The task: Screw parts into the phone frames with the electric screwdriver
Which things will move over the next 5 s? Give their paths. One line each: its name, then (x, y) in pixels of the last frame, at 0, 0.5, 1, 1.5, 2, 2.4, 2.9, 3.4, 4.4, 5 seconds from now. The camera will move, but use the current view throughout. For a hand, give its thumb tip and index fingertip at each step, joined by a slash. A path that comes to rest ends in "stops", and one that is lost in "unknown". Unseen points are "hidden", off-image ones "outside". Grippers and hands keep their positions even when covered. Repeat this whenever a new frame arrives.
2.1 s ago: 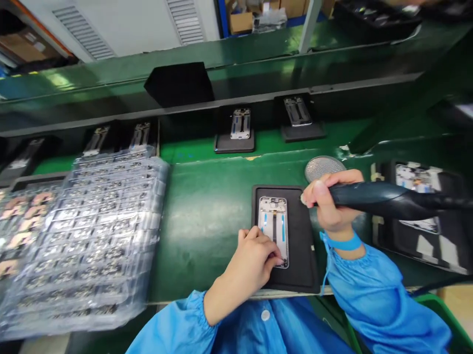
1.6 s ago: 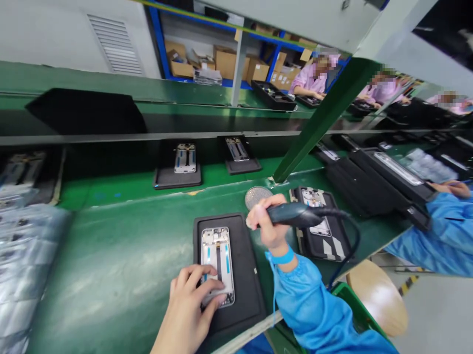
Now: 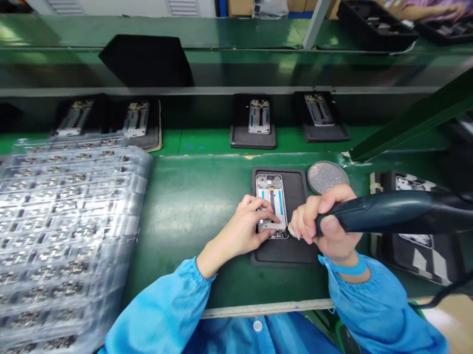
dark electric screwdriver: (377, 212) (356, 225) (352, 217) (388, 217) (416, 190) (415, 177) (409, 175) (409, 177) (417, 173) (331, 179)
black tray with phone frame: (282, 215) (278, 216) (279, 222) (217, 198) (217, 109) stops
black tray with phone frame: (253, 121) (253, 121) (253, 121) (253, 121) (283, 114) (290, 133) (260, 233) (263, 246) (267, 250) (270, 252)
left hand: (270, 231)/(279, 226) (274, 231)/(281, 227) (291, 263)/(285, 215) (223, 238)/(213, 200) (259, 145)/(253, 132) (253, 164)/(259, 160) (224, 278)/(238, 284) (247, 209)/(254, 201) (263, 208)/(265, 192) (268, 209)/(269, 194)
right hand: (327, 221)/(326, 216) (295, 228)/(303, 223) (293, 225)/(305, 219) (350, 205)/(363, 206) (376, 173)/(379, 180) (379, 161)/(379, 170) (376, 161)/(376, 169) (372, 163)/(377, 170) (360, 164)/(363, 170) (283, 183)/(297, 182)

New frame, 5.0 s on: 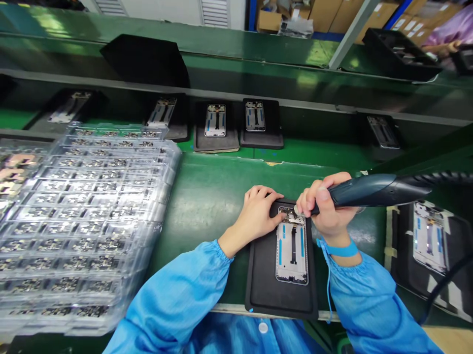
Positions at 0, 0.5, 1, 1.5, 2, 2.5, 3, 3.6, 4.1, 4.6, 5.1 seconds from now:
dark electric screwdriver: (362, 192) (355, 185) (337, 214) (379, 213) (410, 210) (416, 210) outside (434, 182) (435, 180) (421, 229) (403, 229)
black tray with phone frame: (283, 256) (284, 256) (284, 256) (284, 256) (284, 256) (284, 256) (283, 239) (288, 221) (290, 221) stops
small phone component: hidden hidden hidden (123, 169) (307, 276) (304, 275) (302, 260) (306, 238) stops
left hand: (283, 214)/(284, 200) (280, 215)/(283, 198) (166, 213)/(167, 224) (129, 165)/(106, 168) (288, 264)/(289, 272) (288, 270)/(288, 271) (286, 255)/(289, 247) (287, 240)/(292, 225) (289, 238)/(293, 225) (291, 235)/(295, 226) (293, 234)/(297, 227)
right hand: (315, 190)/(324, 191) (305, 185)/(317, 188) (307, 207)/(321, 205) (335, 201)/(348, 204) (356, 192)/(361, 197) (358, 190)/(358, 194) (423, 171)/(419, 181) (395, 168)/(396, 176) (397, 166)/(394, 177) (377, 228)/(371, 224) (346, 228)/(347, 224)

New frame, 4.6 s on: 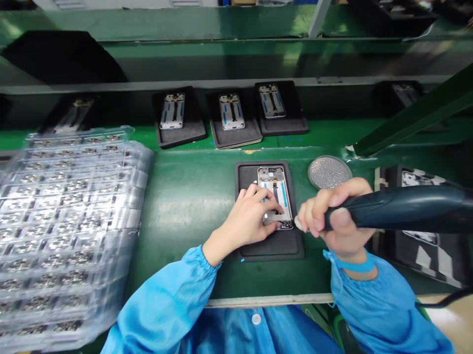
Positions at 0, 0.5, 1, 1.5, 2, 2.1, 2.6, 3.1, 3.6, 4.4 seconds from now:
dark electric screwdriver: (388, 208) (370, 211) (364, 220) (369, 226) (455, 212) (443, 208) (433, 172) (412, 155) (408, 158) (451, 166)
black tray with phone frame: (268, 209) (267, 210) (266, 210) (266, 212) (304, 105) (312, 93) (334, 101) stops
black tray with phone frame: (234, 118) (234, 118) (234, 118) (234, 118) (234, 118) (234, 118) (273, 95) (278, 176) (279, 239) (280, 250)
left hand: (277, 224)/(280, 215) (278, 223)/(282, 215) (278, 218)/(283, 212) (239, 212)/(233, 194) (257, 118)/(254, 112) (267, 105)/(265, 103) (256, 137)/(260, 137) (250, 209)/(258, 213) (263, 244)/(265, 246) (262, 205)/(266, 200)
right hand: (342, 213)/(339, 208) (312, 216)/(316, 210) (299, 222)/(310, 215) (294, 221)/(307, 218) (398, 182)/(401, 194) (387, 177)/(392, 188) (389, 150)/(388, 162) (368, 142)/(369, 151) (365, 145)/(371, 154) (374, 152)/(377, 161)

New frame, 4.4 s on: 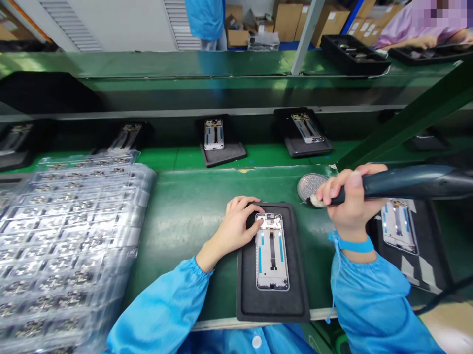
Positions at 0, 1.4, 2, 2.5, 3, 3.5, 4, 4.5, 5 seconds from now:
dark electric screwdriver: (399, 183) (339, 192) (349, 187) (337, 191) (337, 195) (332, 206) (332, 207) stops
left hand: (258, 221)/(262, 216) (272, 232)/(274, 217) (265, 223)/(269, 214) (275, 229)/(279, 225) (276, 230)/(277, 231) (275, 232)/(274, 234) (276, 231)/(273, 231) stops
right hand: (342, 173)/(349, 179) (303, 189)/(314, 192) (311, 181)/(320, 187) (313, 186)/(314, 194) (315, 192)/(315, 199) (307, 206)/(309, 207) (302, 210)/(307, 208) stops

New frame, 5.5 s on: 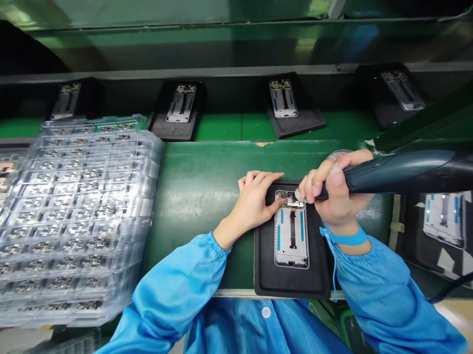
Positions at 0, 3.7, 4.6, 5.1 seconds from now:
dark electric screwdriver: (384, 175) (429, 200) (468, 209) (461, 201)
small phone component: hidden (94, 179) (293, 255) (294, 257)
left hand: (282, 199)/(285, 176) (93, 175)/(79, 182) (291, 255)/(294, 255) (289, 256)/(295, 257)
right hand: (328, 171)/(336, 175) (383, 186)/(399, 188) (381, 177)/(399, 182) (396, 178)/(407, 182)

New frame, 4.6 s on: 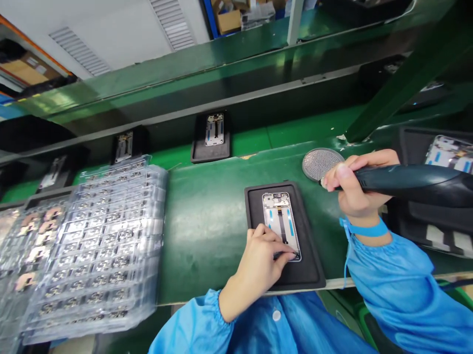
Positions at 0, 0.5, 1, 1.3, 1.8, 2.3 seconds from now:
dark electric screwdriver: (403, 181) (395, 175) (393, 146) (392, 130) (380, 137) (373, 144)
black tray with phone frame: (283, 235) (283, 235) (285, 235) (276, 211) (275, 207) (280, 202)
small phone component: (295, 255) (295, 256) (295, 259) (285, 227) (284, 220) (288, 214)
left hand: (292, 255)/(296, 254) (291, 256)/(296, 256) (286, 255)/(287, 256) (279, 227)/(280, 221) (276, 220)/(276, 213) (280, 213)/(282, 208)

